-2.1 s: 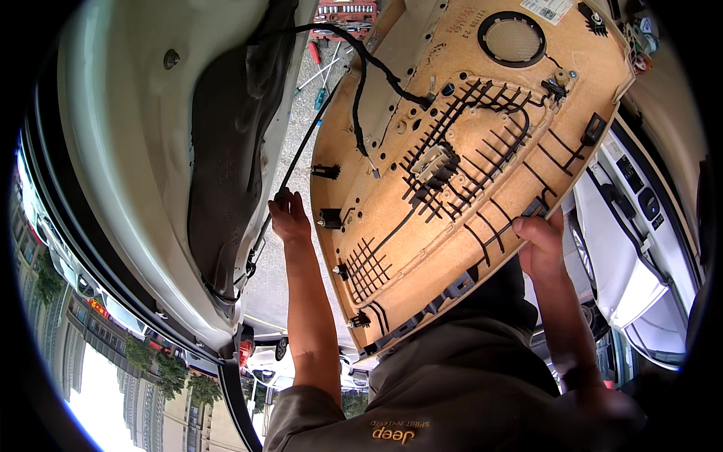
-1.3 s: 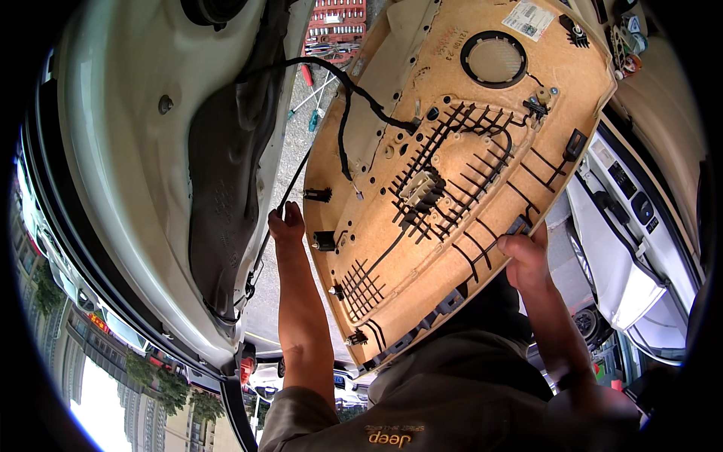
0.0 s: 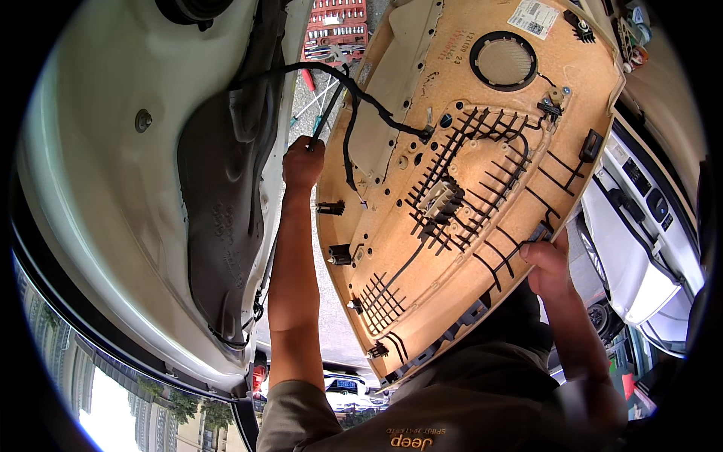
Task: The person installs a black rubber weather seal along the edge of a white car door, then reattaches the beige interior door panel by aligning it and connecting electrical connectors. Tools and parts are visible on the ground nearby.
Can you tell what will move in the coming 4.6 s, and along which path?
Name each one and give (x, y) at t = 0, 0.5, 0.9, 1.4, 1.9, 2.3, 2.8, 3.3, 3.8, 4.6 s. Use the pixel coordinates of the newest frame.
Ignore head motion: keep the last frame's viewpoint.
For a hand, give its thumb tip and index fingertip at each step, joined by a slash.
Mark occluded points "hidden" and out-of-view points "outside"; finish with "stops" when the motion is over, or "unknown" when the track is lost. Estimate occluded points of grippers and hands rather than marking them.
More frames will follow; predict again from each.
beige interior door panel: (458, 183) (466, 184) (472, 187) (471, 194) (477, 198) (474, 200) (475, 213) (462, 222) (458, 214) (460, 207)
door handle cable with white tag: (297, 172) (343, 193) (348, 194) (348, 219) (371, 227) (338, 253) (340, 248) (327, 237) (315, 250) (315, 238)
left hand: (318, 141)/(313, 146) (399, 153)/(388, 138) (393, 152)/(383, 147) (410, 213)/(400, 196) (438, 175)/(419, 157) (393, 207)/(386, 195) (399, 215)/(400, 194) (404, 198)/(413, 175) (398, 201)/(403, 172) (396, 190)/(406, 167)
right hand: (525, 250)/(523, 194) (519, 244)/(521, 179) (518, 241)/(519, 177) (517, 235)/(518, 176) (518, 236)/(519, 173) (517, 236)/(520, 178) (522, 246)/(527, 182) (525, 259)/(530, 190) (521, 251)/(528, 180) (520, 246)/(523, 179)

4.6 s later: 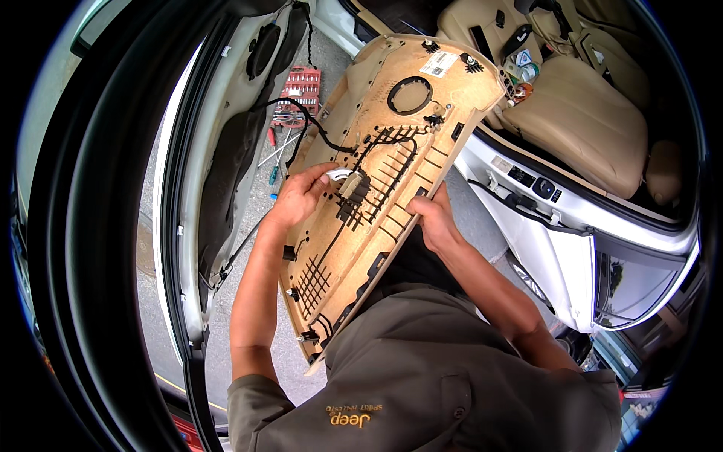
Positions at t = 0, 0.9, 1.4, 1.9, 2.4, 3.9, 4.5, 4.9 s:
door handle cable with white tag: (269, 212) (272, 220) (275, 217) (273, 214) (272, 214) (267, 189) (275, 192) (280, 193)
left hand: (328, 179)/(336, 167) (329, 197)/(334, 184) (327, 196)/(332, 183) (330, 198)/(333, 182) (331, 198)/(336, 185) (335, 206)/(331, 199) (328, 197)/(336, 192) (334, 188)/(341, 182)
right hand: (410, 204)/(412, 168) (411, 203)/(408, 170) (410, 204)/(412, 168) (409, 203)/(414, 169) (408, 202)/(408, 170) (429, 229)/(423, 199) (431, 232)/(425, 203) (427, 226)/(421, 198)

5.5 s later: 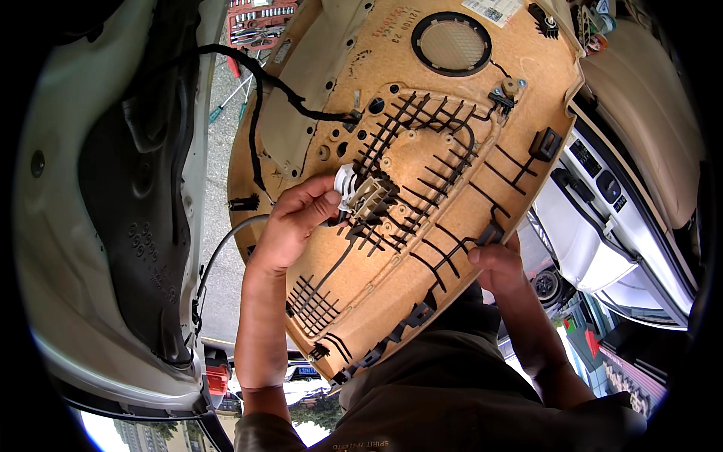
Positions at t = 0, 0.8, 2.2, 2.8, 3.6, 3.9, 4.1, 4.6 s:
beige interior door panel: (398, 177) (400, 176) (404, 182) (402, 191) (406, 198) (403, 207) (399, 205) (413, 210)
door handle cable with white tag: (251, 220) (248, 213) (253, 212) (236, 225) (250, 228) (250, 228) (251, 241) (261, 311)
left hand: (336, 195)/(351, 185) (349, 209)/(349, 179) (357, 206)/(355, 177) (356, 196)/(348, 193) (397, 319)/(378, 303) (398, 322)/(382, 305) (336, 236)/(334, 219) (373, 262)/(354, 241)
right hand: (473, 257)/(465, 195) (471, 256)/(462, 194) (466, 251)/(460, 187) (472, 248)/(459, 185) (455, 232)/(456, 173) (459, 229)/(450, 176) (463, 231)/(451, 179) (458, 235)/(456, 183)

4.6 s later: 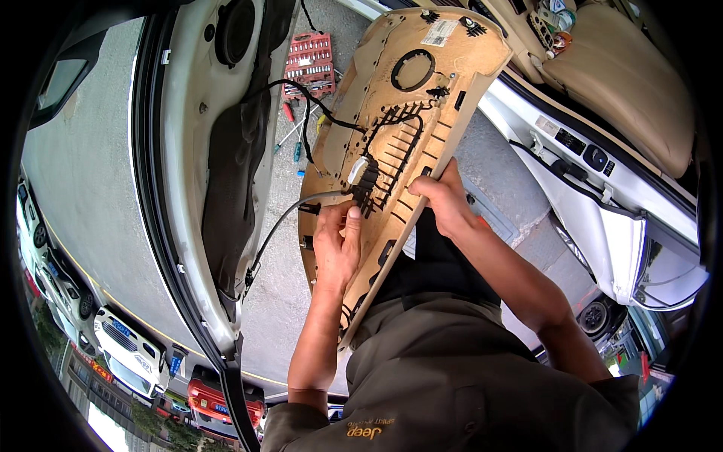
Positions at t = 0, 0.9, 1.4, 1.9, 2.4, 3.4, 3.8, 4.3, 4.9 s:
beige interior door panel: (382, 169) (317, 166) (370, 174) (374, 176) (369, 183) (367, 206) (360, 207) (390, 170) (363, 206)
left hand: (363, 211)/(354, 203) (319, 262)/(300, 252) (386, 279)/(365, 279) (396, 282)/(373, 286) (394, 281)/(371, 283) (396, 283)/(374, 281) (404, 282)/(383, 284) (415, 261)/(400, 263) (406, 275)/(391, 277)
right hand: (412, 181)/(414, 154) (325, 153)/(325, 149) (387, 160)/(376, 152) (390, 147)/(378, 144) (388, 150)/(378, 147) (482, 117)/(471, 118) (405, 222)/(415, 185) (384, 191)/(407, 170) (385, 186)/(412, 169)

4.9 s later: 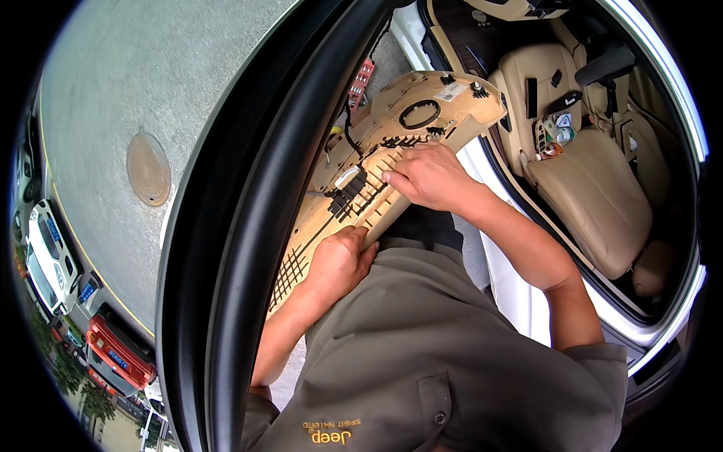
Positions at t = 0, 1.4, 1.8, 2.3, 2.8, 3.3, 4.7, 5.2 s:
beige interior door panel: (367, 183) (373, 196) (369, 179) (385, 182) (377, 181) (370, 193) (378, 182) (372, 187)
left hand: (375, 246)/(363, 245) (373, 283)/(367, 273) (378, 259)/(373, 250) (399, 256)/(393, 244) (396, 266)/(390, 245) (398, 265)/(390, 250) (284, 202)/(286, 203) (292, 165)/(300, 149)
right hand: (390, 174)/(408, 175) (418, 170)/(436, 184) (467, 146)/(489, 144) (425, 177)/(417, 161) (428, 198)/(419, 177) (437, 220)/(427, 205) (428, 218)/(420, 200) (431, 218)/(419, 197)

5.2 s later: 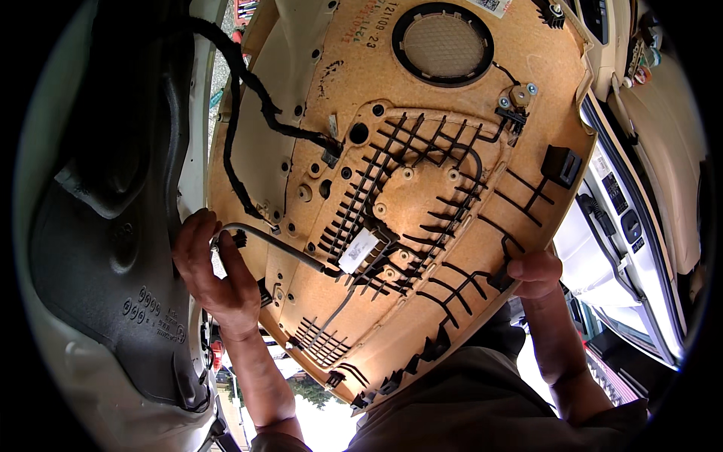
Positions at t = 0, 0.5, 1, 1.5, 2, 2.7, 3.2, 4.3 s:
beige interior door panel: (390, 198) (462, 174) (489, 161) (496, 166) (501, 169) (495, 172) (486, 164) (461, 148)
black wiring harness with connector: (236, 66) (314, 69) (352, 43) (353, 30) (360, 25) (368, 35) (402, 38) (405, 0)
left hand: (224, 238)/(217, 213) (424, 151)/(456, 129) (475, 100)/(487, 85) (481, 99)/(504, 89) (476, 94)/(509, 87) (489, 105)/(490, 87) (526, 134)/(492, 113) (500, 70)/(467, 32)
right hand: (515, 272)/(484, 206) (508, 276)/(476, 184) (524, 281)/(492, 180) (527, 294)/(505, 192) (529, 294)/(508, 185) (513, 295)/(505, 188) (496, 290)/(488, 190) (485, 277)/(488, 186)

